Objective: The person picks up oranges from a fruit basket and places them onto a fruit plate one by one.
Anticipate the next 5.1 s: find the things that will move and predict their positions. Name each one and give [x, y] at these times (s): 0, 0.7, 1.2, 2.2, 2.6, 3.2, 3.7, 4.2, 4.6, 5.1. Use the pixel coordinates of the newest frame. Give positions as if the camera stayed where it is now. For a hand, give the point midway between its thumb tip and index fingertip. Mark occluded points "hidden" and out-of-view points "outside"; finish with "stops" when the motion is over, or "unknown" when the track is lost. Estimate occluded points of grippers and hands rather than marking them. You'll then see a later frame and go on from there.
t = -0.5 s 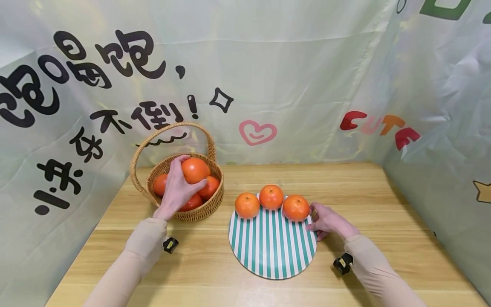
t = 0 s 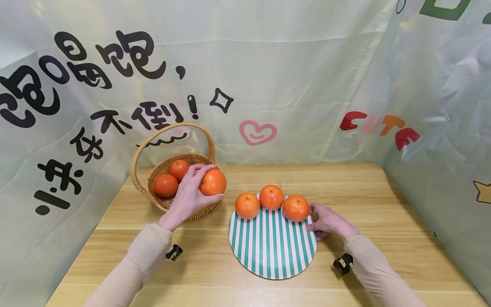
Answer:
orange: [213, 182] [227, 202] [236, 217] [244, 229] stops
left hand: [223, 183] [237, 204] [247, 220] [256, 234] stops

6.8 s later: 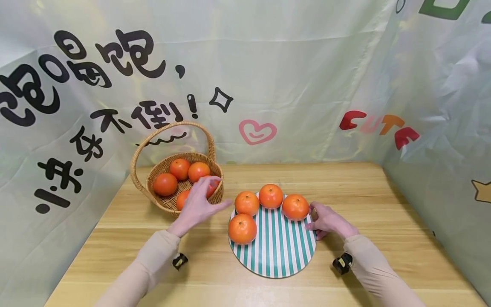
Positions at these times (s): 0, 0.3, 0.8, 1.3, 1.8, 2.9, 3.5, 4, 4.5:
orange: [186, 200] [186, 200] [186, 200] [189, 200] [189, 199] [192, 185] [202, 181] [212, 183] [228, 191]
left hand: [229, 193] [206, 181] [198, 187] [200, 198] [199, 199] [201, 182] [214, 181] [221, 183] [241, 193]

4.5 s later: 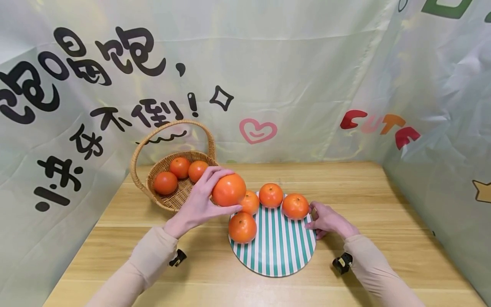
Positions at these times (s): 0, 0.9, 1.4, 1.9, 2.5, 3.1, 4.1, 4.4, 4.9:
orange: [229, 190] [249, 202] [256, 208] [265, 208] [270, 213] [272, 215] stops
left hand: [241, 192] [260, 202] [268, 209] [276, 209] [280, 211] [281, 215] stops

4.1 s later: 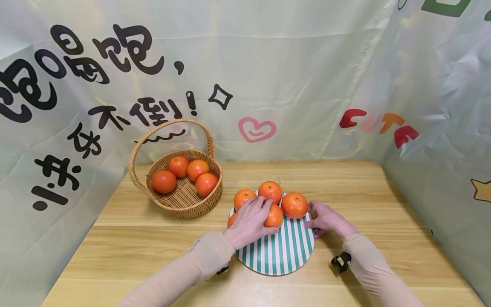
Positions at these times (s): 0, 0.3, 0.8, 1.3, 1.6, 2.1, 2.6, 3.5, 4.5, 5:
left hand: [280, 218] [280, 218] [281, 217] [280, 218] [280, 218] [280, 219] [281, 213] [233, 177] [210, 173] [211, 177]

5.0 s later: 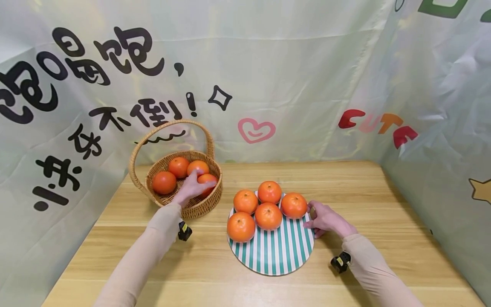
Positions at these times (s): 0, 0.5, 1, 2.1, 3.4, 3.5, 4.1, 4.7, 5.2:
orange: [206, 185] [206, 185] [205, 185] [204, 179] [232, 192] [234, 194] [250, 213] [263, 232] [268, 239]
left hand: [211, 177] [212, 179] [210, 178] [211, 177] [242, 192] [244, 195] [262, 217] [276, 241] [280, 248]

